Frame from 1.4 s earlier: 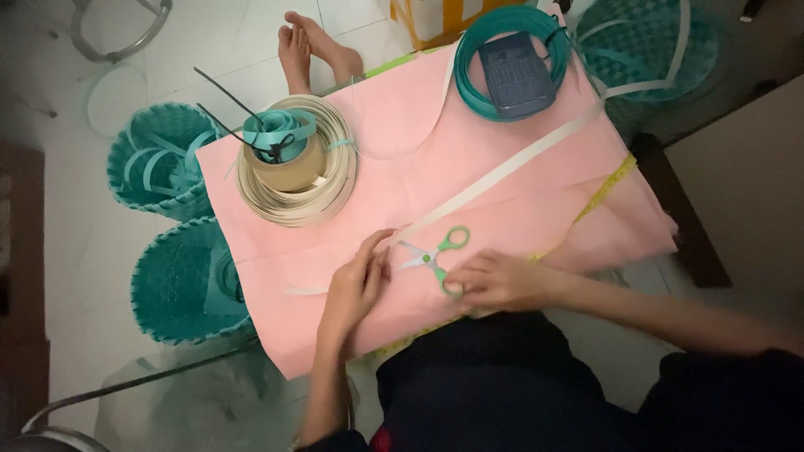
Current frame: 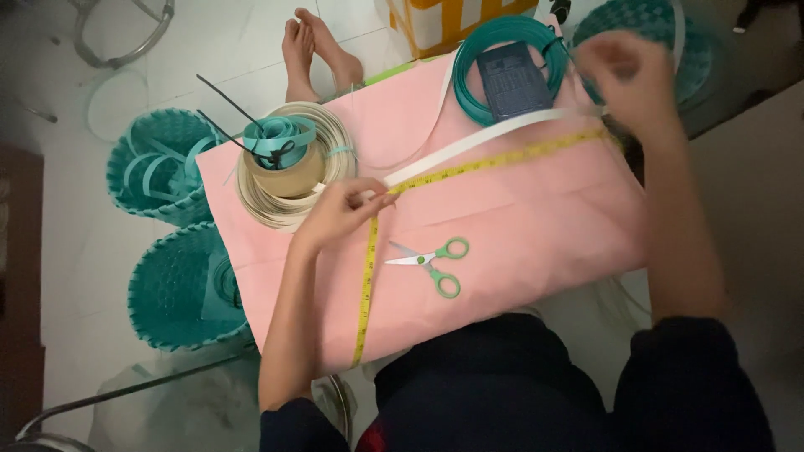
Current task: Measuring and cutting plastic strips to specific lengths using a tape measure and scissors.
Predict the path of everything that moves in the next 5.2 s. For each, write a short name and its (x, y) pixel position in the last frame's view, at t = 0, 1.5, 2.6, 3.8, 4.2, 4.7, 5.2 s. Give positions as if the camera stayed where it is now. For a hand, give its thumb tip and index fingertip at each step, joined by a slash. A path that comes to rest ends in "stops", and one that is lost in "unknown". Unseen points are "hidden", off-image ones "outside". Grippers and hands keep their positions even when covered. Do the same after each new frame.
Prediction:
yellow tape measure: (433, 177) (440, 198) (408, 201) (472, 139) (456, 176) (435, 198) (470, 178)
white plastic strip: (484, 136) (515, 200) (449, 128) (484, 143) (487, 170) (506, 170) (445, 189)
left hand: (385, 201)/(386, 201) (391, 224)/(395, 223) (376, 212)/(389, 210) (378, 223)/(382, 235) (386, 225)/(389, 238) (391, 233)/(396, 233) (376, 225)/(389, 185)
right hand: (587, 62)/(585, 50) (641, 1)/outside (387, 213)/(382, 199) (635, 20)/(647, 6) (637, 21)/outside (407, 215)/(407, 211) (455, 191)/(450, 188)

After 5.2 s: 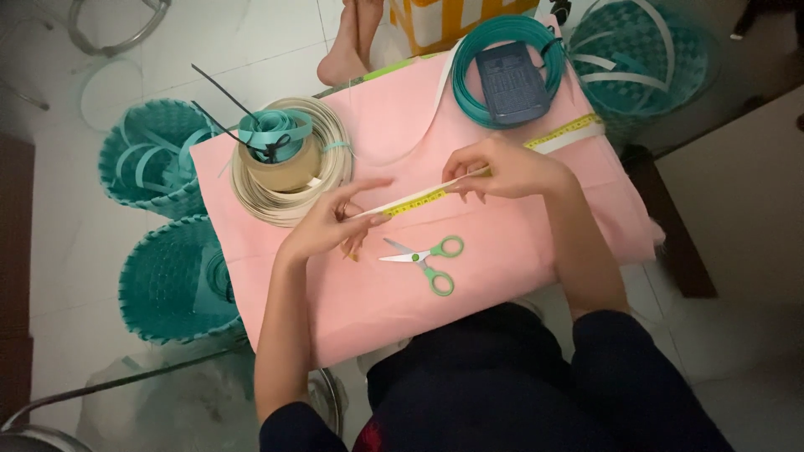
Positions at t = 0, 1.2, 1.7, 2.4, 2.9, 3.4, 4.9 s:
yellow tape measure: (471, 176) (465, 167) (461, 162) (466, 159) (466, 160) (468, 158) (413, 166)
white plastic strip: (446, 186) (442, 165) (432, 162) (434, 160) (435, 163) (436, 164) (409, 161)
left hand: (376, 221)/(389, 182) (360, 178)/(334, 156) (359, 180)/(332, 154) (371, 193)/(342, 155) (370, 187)/(366, 165) (366, 183)/(363, 174) (290, 158)/(282, 150)
right hand: (456, 188)/(451, 185) (437, 181)/(438, 179) (434, 174)/(433, 172) (444, 172)/(445, 165) (449, 173)/(454, 174) (448, 172)/(454, 173) (426, 165)/(416, 163)

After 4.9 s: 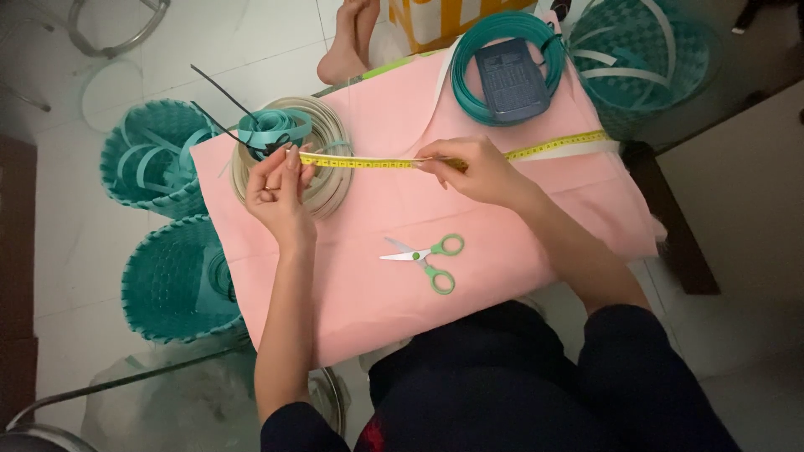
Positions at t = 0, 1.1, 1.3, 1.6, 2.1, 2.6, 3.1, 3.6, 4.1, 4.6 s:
yellow tape measure: (412, 164) (411, 164) (415, 161) (414, 162) (415, 162) (414, 164) (414, 164) (445, 210) (526, 233) (455, 297)
white plastic strip: (408, 159) (411, 161) (415, 160) (414, 160) (415, 161) (414, 162) (414, 162) (426, 207) (553, 221) (552, 224)
left hand: (289, 157)/(281, 148) (250, 158)/(241, 152) (239, 160)/(228, 153) (237, 159)/(227, 153) (237, 159)/(230, 153) (236, 161)/(228, 156) (238, 157)/(232, 151) (282, 157)/(264, 144) (436, 290)/(429, 275) (413, 315)/(420, 308)
right hand: (426, 163)/(415, 161) (435, 158)/(425, 163) (438, 158)/(431, 165) (442, 160)/(434, 164) (441, 155)/(433, 167) (437, 156)/(431, 165) (437, 158)/(431, 167) (471, 197)/(459, 205) (459, 279)/(442, 276) (477, 291)/(463, 289)

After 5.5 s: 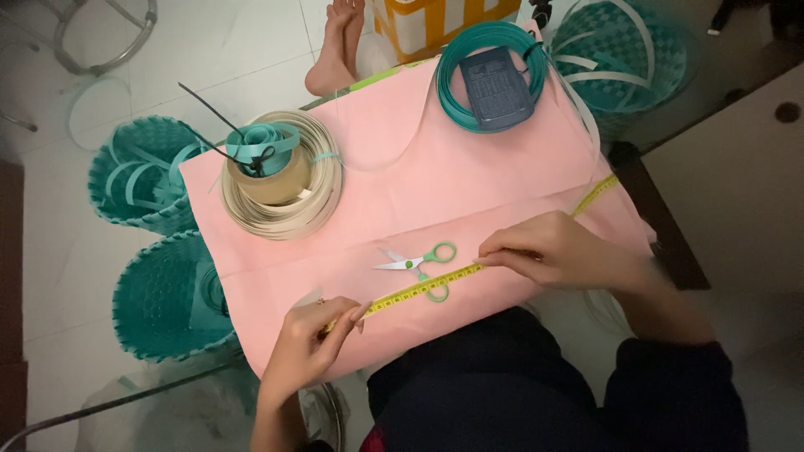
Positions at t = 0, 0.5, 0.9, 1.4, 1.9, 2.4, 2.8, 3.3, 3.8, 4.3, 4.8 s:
yellow tape measure: (459, 274) (458, 288) (458, 287) (458, 285) (455, 284) (499, 265) (499, 261) (451, 271) (463, 189) (414, 232) (403, 272)
white plastic strip: (471, 266) (467, 283) (467, 282) (467, 280) (463, 279) (502, 255) (497, 255) (445, 268) (471, 179) (408, 234) (409, 267)
left hand: (357, 314)/(361, 324) (348, 325)/(356, 333) (353, 321)/(358, 333) (347, 324)/(359, 330) (346, 325)/(360, 326) (400, 338)/(398, 318) (386, 342)/(395, 353) (353, 334)/(364, 339) (429, 234)/(435, 230) (340, 294)/(349, 277) (329, 310)/(335, 321)
right hand: (497, 262)/(487, 256) (488, 282)/(480, 282) (492, 280)/(487, 279) (490, 282)/(481, 280) (489, 278)/(479, 277) (423, 312)/(408, 311) (427, 324)/(412, 323) (485, 257)/(476, 248) (521, 137)/(531, 136) (485, 171)/(480, 181) (454, 259)/(447, 259)

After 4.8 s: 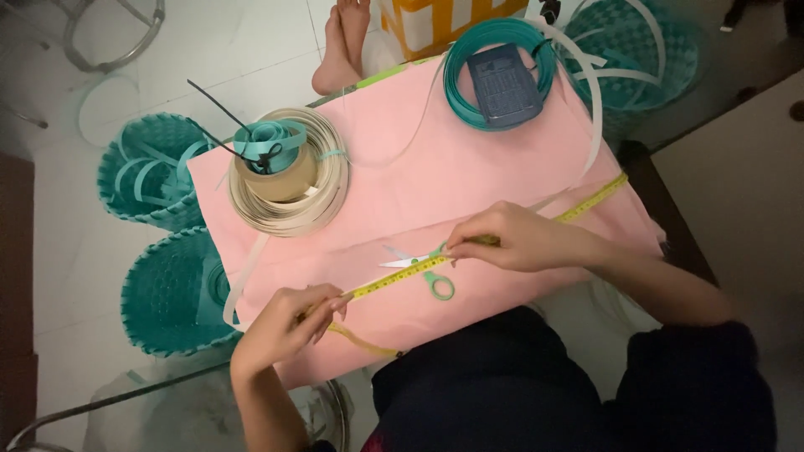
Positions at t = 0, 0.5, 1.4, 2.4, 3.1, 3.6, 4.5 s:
yellow tape measure: (408, 270) (407, 274) (493, 257) (416, 281) (412, 323) (409, 325) (407, 298)
white plastic strip: (415, 265) (414, 269) (484, 241) (419, 274) (496, 231) (485, 242) (414, 292)
left hand: (335, 308)/(340, 318) (337, 298)/(351, 313) (396, 321)/(400, 333) (353, 326)/(359, 346) (366, 379)/(377, 301) (399, 334)/(408, 360) (347, 331)/(343, 359)
right hand: (460, 257)/(453, 257) (455, 257)/(452, 262) (412, 306)/(410, 305) (476, 248)/(472, 242) (436, 311)/(431, 307) (420, 319)/(420, 318) (475, 269)/(466, 266)

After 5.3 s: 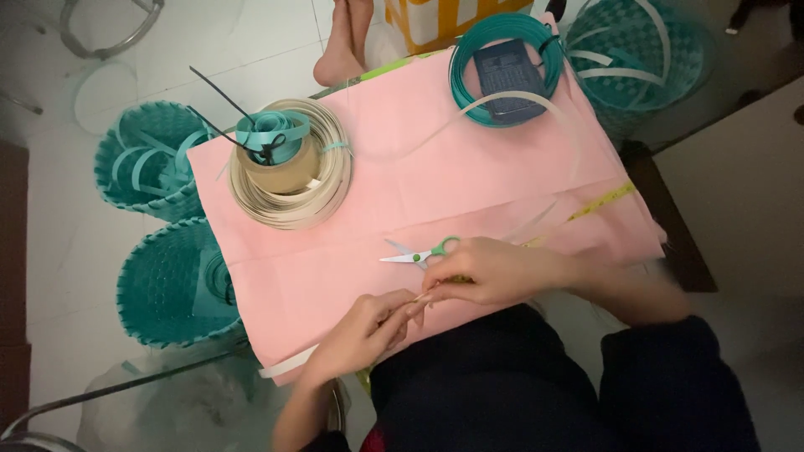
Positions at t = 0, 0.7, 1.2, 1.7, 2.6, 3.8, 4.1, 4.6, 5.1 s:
green-handled scissors: (423, 257) (423, 257) (423, 257) (423, 257) (423, 257) (468, 282) (507, 304) (465, 294) (463, 291)
yellow tape measure: (440, 284) (414, 286) (427, 284) (432, 281) (436, 263) (437, 249) stops
white plastic strip: (423, 295) (414, 284) (429, 278) (425, 286) (435, 270) (443, 237) (445, 237) (439, 250) (439, 247)
left hand: (411, 308)/(415, 331) (353, 323)/(350, 348) (396, 294)/(405, 264) (416, 289)/(420, 314) (419, 272)/(423, 290) (412, 263)/(426, 279) (415, 262)/(428, 282) stops
right hand: (438, 297)/(431, 300) (482, 258)/(470, 256) (448, 276)/(438, 278) (436, 279)/(443, 287) (447, 253)/(461, 263) (499, 283)/(475, 262) (511, 310)/(495, 289) (465, 322)/(458, 293) (461, 316)/(457, 291)

